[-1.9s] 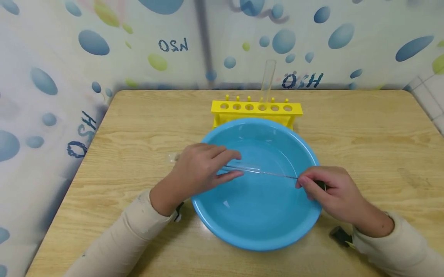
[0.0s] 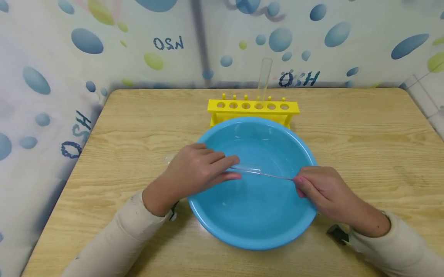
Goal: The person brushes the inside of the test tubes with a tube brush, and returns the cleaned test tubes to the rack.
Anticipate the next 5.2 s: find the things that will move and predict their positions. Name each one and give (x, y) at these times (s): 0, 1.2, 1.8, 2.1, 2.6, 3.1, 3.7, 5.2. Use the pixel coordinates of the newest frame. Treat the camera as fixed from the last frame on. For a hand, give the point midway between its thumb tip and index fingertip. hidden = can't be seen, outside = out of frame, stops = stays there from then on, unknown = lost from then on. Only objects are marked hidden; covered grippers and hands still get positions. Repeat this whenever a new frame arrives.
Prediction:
clear glass test tube: (214, 165) (206, 169) (210, 166) (206, 161) (204, 161) (202, 162) (202, 159) (201, 158)
left hand: (234, 172) (226, 174) (224, 172) (223, 170) (220, 169) (216, 170) (214, 167) (211, 163)

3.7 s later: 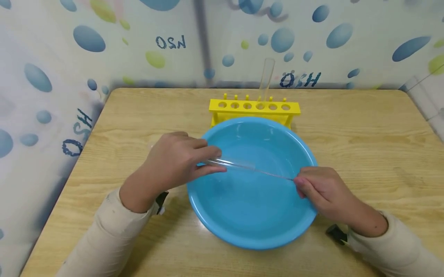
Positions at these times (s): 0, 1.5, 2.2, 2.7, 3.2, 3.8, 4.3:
left hand: (216, 166) (213, 163) (214, 168) (219, 168) (210, 172) (202, 168) (206, 165)

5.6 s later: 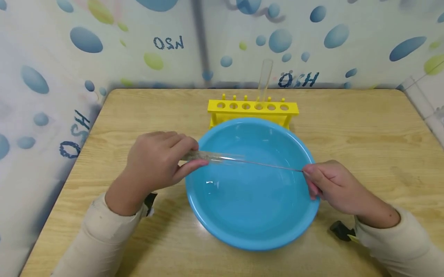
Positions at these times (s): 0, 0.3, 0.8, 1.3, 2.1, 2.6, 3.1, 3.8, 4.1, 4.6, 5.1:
clear glass test tube: (192, 155) (187, 159) (189, 156) (191, 155) (193, 159) (193, 157) (192, 157) (191, 159) (191, 161) (202, 159) (196, 156)
wire-handled tube brush: (253, 162) (250, 168) (254, 160) (258, 161) (259, 165) (259, 166) (256, 168) (254, 170) (251, 171) (260, 169) (255, 169)
left hand: (196, 157) (190, 158) (194, 155) (197, 157) (200, 161) (200, 161) (202, 162) (200, 164) (200, 165) (209, 160) (201, 156)
right hand: (307, 181) (302, 183) (309, 180) (316, 174) (318, 180) (313, 180) (306, 181) (300, 185) (297, 187) (302, 184) (293, 188)

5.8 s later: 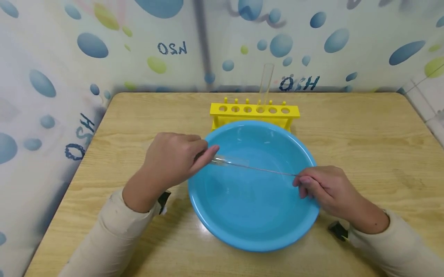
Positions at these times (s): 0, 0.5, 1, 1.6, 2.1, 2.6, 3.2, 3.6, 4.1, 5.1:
clear glass test tube: (199, 157) (205, 156) (208, 151) (211, 154) (209, 151) (202, 147) (208, 150) (209, 153) (206, 150) (199, 154)
wire-handled tube brush: (254, 168) (261, 165) (265, 159) (267, 162) (266, 159) (272, 153) (270, 160) (270, 163) (272, 158) (275, 160)
left hand: (200, 157) (213, 157) (215, 154) (219, 158) (218, 155) (211, 149) (223, 152) (220, 157) (218, 154) (210, 159)
right hand: (295, 183) (308, 178) (313, 176) (312, 171) (314, 170) (318, 164) (320, 172) (322, 178) (320, 172) (330, 173)

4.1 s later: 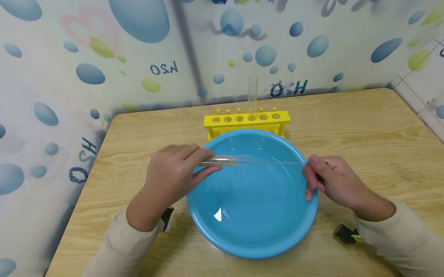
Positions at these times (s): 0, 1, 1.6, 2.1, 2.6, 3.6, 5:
clear glass test tube: (200, 161) (193, 165) (196, 169) (196, 156) (185, 150) (183, 158) (168, 133)
wire-handled tube brush: (264, 162) (267, 164) (275, 162) (281, 152) (284, 148) (288, 147) (301, 137)
left hand: (211, 163) (203, 169) (199, 175) (194, 164) (186, 151) (187, 163) (164, 135)
right hand: (310, 172) (319, 173) (326, 168) (332, 162) (335, 156) (341, 153) (353, 145)

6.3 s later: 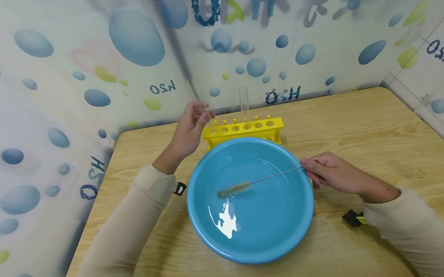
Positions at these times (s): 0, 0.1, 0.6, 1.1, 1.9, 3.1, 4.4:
clear glass test tube: (201, 106) (202, 110) (206, 118) stops
clear glass test tube: (245, 110) (245, 110) (245, 110) (245, 110) (246, 104) (183, 117) (184, 195)
left hand: (205, 110) (206, 112) (210, 123) (196, 96) (249, 92) (163, 79) (210, 172)
right hand: (306, 173) (306, 172) (305, 172) (303, 174) (297, 176) (299, 175) (298, 166)

